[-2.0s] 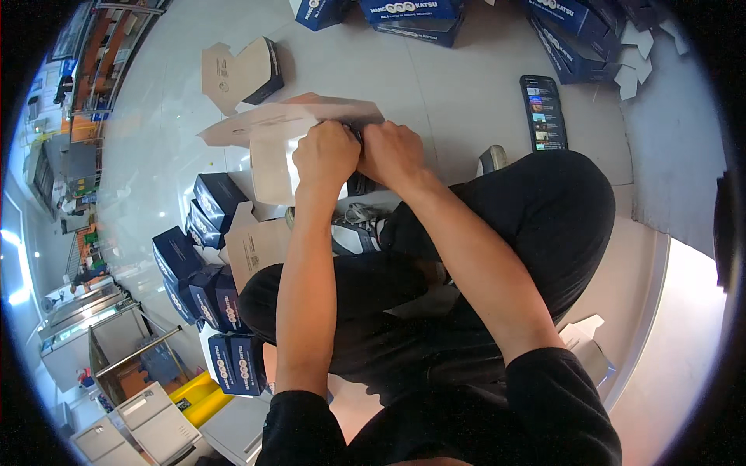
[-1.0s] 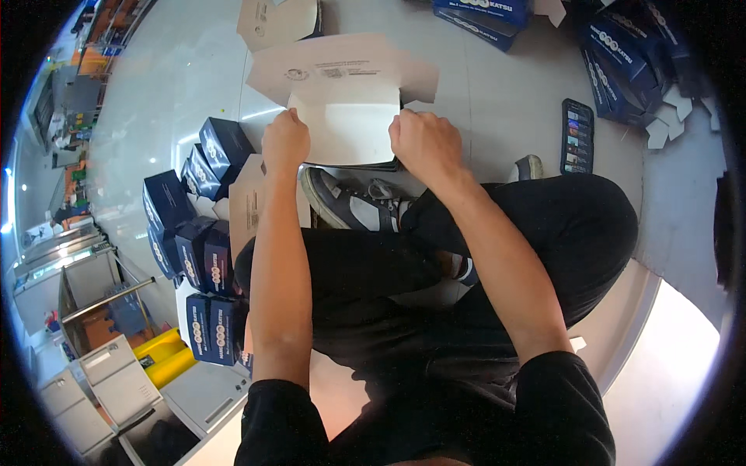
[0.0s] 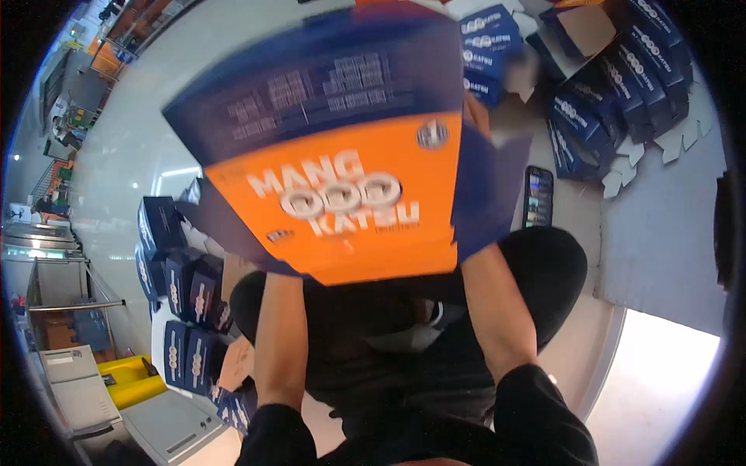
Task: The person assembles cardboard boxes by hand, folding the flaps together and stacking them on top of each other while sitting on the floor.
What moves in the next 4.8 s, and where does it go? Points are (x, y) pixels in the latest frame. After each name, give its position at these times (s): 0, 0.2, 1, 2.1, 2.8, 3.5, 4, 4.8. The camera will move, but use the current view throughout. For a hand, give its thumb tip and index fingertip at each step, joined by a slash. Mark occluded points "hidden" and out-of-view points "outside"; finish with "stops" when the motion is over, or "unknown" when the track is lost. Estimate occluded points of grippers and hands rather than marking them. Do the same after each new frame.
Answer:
stack of nested navy cardboard boxes: (344, 146) (347, 144) (388, 157) (387, 205) stops
navy and orange cardboard box: (237, 270) (237, 270) (237, 270) (368, 131) (357, 150) (337, 152) (338, 152) (320, 167)
left hand: (300, 176)/(301, 164) (304, 170)/(305, 157) (260, 189)/(245, 179) (319, 143)/(298, 138) (381, 183)/(380, 148) (377, 193)/(383, 181) (379, 202)/(380, 189) (369, 171)/(357, 173)
right hand: (428, 152)/(426, 142) (432, 145)/(430, 135) (431, 161)/(441, 157) (429, 133)/(440, 130) (420, 157)/(416, 181) (389, 182)/(397, 162) (384, 190)/(392, 175) (380, 185)/(390, 183)

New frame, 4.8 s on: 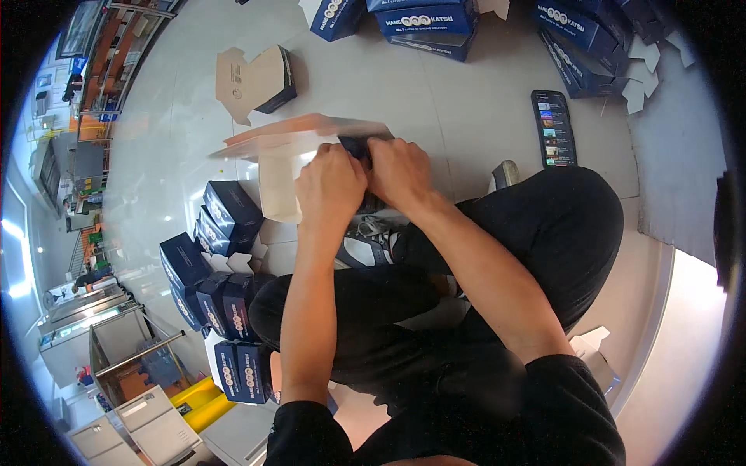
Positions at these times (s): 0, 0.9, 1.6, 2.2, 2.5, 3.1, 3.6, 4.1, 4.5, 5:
stack of nested navy cardboard boxes: (368, 203) (368, 203) (319, 189) (330, 181) (323, 174) (338, 170) (336, 205) (336, 205) (336, 205) (341, 156)
navy and orange cardboard box: (297, 169) (314, 169) (321, 167) (335, 161) (329, 160) (343, 168) (325, 157) (332, 150) (337, 146) (341, 142)
navy and orange cardboard box: (256, 82) (256, 82) (256, 82) (256, 82) (256, 82) (258, 77) (127, 172) (302, 149) (294, 128) (430, 5)
left hand: (347, 157)/(337, 162) (291, 154)/(283, 162) (268, 169)/(264, 173) (286, 173)/(287, 175) (251, 184)/(260, 179) (282, 116)/(277, 102) (195, 225)/(192, 223) (299, 213)/(296, 207) (286, 195)/(277, 177) (310, 165)/(307, 161)
right hand: (366, 166)/(377, 159) (357, 151)/(371, 158) (368, 167)/(374, 168) (387, 145)/(394, 146) (374, 157)/(387, 132) (390, 142)/(397, 125) (352, 102)/(362, 93) (349, 124)/(374, 93) (353, 108)/(370, 90) (446, 76)/(430, 61)

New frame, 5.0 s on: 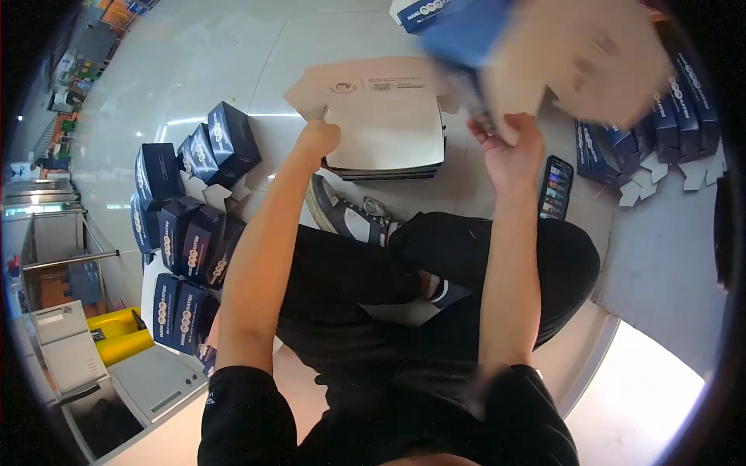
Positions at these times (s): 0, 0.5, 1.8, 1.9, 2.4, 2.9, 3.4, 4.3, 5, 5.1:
stack of nested navy cardboard boxes: (382, 134) (162, 102) (276, 122) (281, 114) (359, 123) (398, 169) stops
navy and orange cardboard box: (382, 122) hidden (276, 118) (282, 109) (359, 121) hidden hidden hidden hidden hidden
navy and orange cardboard box: (530, 58) (568, 75) (452, 101) (448, 104) (507, 51) (406, 104) (391, 108) (374, 110) (387, 103) (387, 101)
left hand: (345, 129)/(339, 125) (256, 108)/(247, 96) (230, 137)/(222, 132) (240, 139)/(234, 137) (302, 126)/(296, 120) (335, 121)/(332, 124) (333, 127)/(327, 111) (410, 159)/(426, 143) (395, 159)/(411, 147) (398, 163)/(409, 150)
right hand: (515, 115)/(506, 97) (525, 116)/(521, 104) (480, 125)/(498, 86) (493, 128)/(521, 93) (526, 115)/(553, 90) (473, 104)/(481, 95) (446, 106)/(450, 112) (431, 138)/(440, 107) (411, 150)/(422, 123) (412, 146)/(423, 123)

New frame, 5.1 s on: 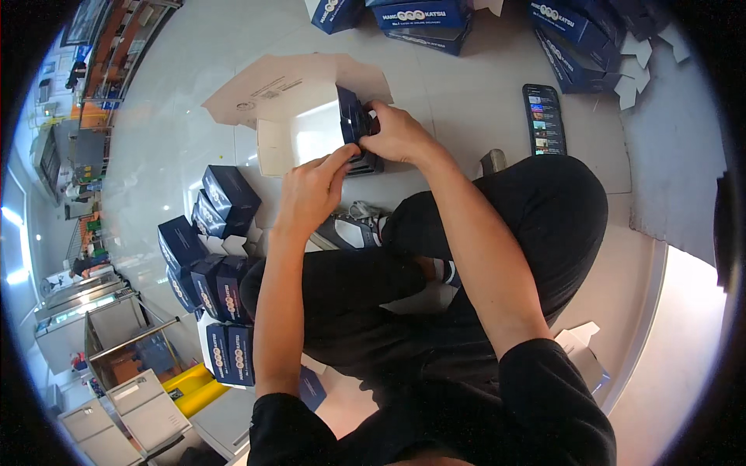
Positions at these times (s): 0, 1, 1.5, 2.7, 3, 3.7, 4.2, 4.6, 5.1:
stack of nested navy cardboard boxes: (364, 164) (364, 164) (364, 164) (376, 126) (373, 108) (413, 90) (398, 99) (387, 121) (362, 171)
navy and orange cardboard box: (307, 119) (290, 140) (293, 139) (375, 86) (379, 69) (426, 49) (413, 52) hidden hidden
navy and orange cardboard box: (181, 245) (181, 245) (181, 245) (181, 245) (175, 250) (126, 265) (171, 222) (349, 87) (396, 56)
navy and orange cardboard box: hidden hidden hidden hidden hidden (141, 244) (246, 175) stops
right hand: (363, 143)/(370, 114) (355, 133)/(364, 131) (352, 127)/(363, 131) (427, 83)/(440, 80) (436, 72)/(446, 49) (478, 69)/(479, 48) (457, 67)/(474, 45) (442, 45)/(459, 31) (446, 42)/(464, 33)

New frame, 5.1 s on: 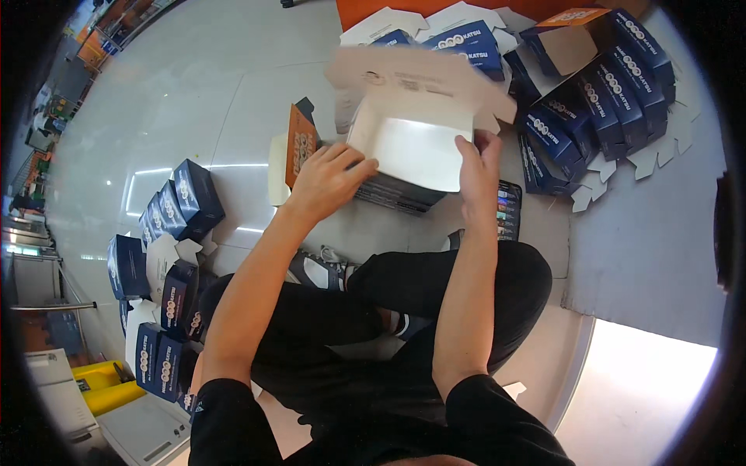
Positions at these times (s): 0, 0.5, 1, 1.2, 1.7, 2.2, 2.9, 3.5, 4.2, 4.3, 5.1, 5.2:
stack of nested navy cardboard boxes: (396, 195) (396, 195) (396, 195) (396, 195) (396, 195) (396, 195) (396, 195) (396, 195) (369, 180) (369, 178) (386, 209) (386, 209)
navy and orange cardboard box: (414, 130) (348, 159) (336, 164) (328, 166) (295, 154) (302, 167) (315, 177) (324, 171) (373, 138) (375, 138) hidden hidden
navy and orange cardboard box: (294, 151) (294, 151) (294, 151) (294, 151) (294, 151) (294, 151) (294, 151) (294, 151) (257, 161) (245, 168) (376, 110) (395, 104)
left hand: (364, 174)/(370, 164) (347, 222)/(353, 211) (324, 227)/(342, 212) (342, 225)/(353, 200) (356, 198)/(363, 182) (354, 213)/(365, 199) (349, 174)/(358, 173) (341, 170)/(344, 154) (231, 165)/(222, 165) (209, 160)/(209, 163) (443, 113)/(450, 99) (415, 136)/(416, 118)
right hand: (462, 135)/(474, 131) (409, 146)/(399, 153) (405, 170)/(410, 150) (389, 181)/(391, 155) (365, 184)/(364, 161) (369, 184)/(368, 159) (374, 176)/(374, 169) (375, 168)/(379, 172) (426, 153)/(435, 160) (424, 148)/(438, 147) (457, 130)/(464, 112) (474, 131)/(475, 115)

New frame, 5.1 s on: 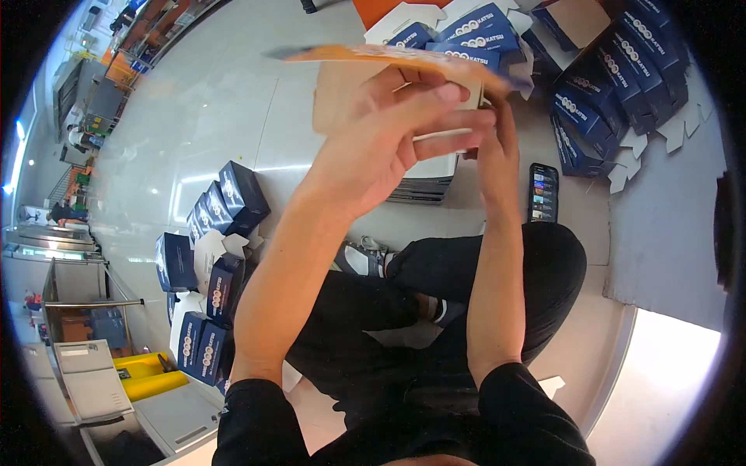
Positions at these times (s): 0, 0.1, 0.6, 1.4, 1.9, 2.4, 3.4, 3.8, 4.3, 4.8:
navy and orange cardboard box: (396, 99) (421, 92) (391, 112) (361, 131) (370, 134) (372, 141) (359, 165) (357, 169) (330, 135) (344, 158)
left hand: (441, 90)/(452, 78) (424, 116)/(427, 101) (363, 169)/(366, 155) (404, 189)/(419, 169) (398, 189)/(419, 175) (417, 134)/(401, 138) (296, 153)/(301, 154) (297, 157)/(302, 157) (293, 157)/(296, 156) (299, 162)/(291, 149)
right hand: (474, 111)/(482, 94) (492, 110)/(493, 96) (447, 122)/(454, 117) (430, 147)/(430, 130) (428, 154)/(429, 137) (420, 155)/(425, 145) (418, 164)/(412, 147) stops

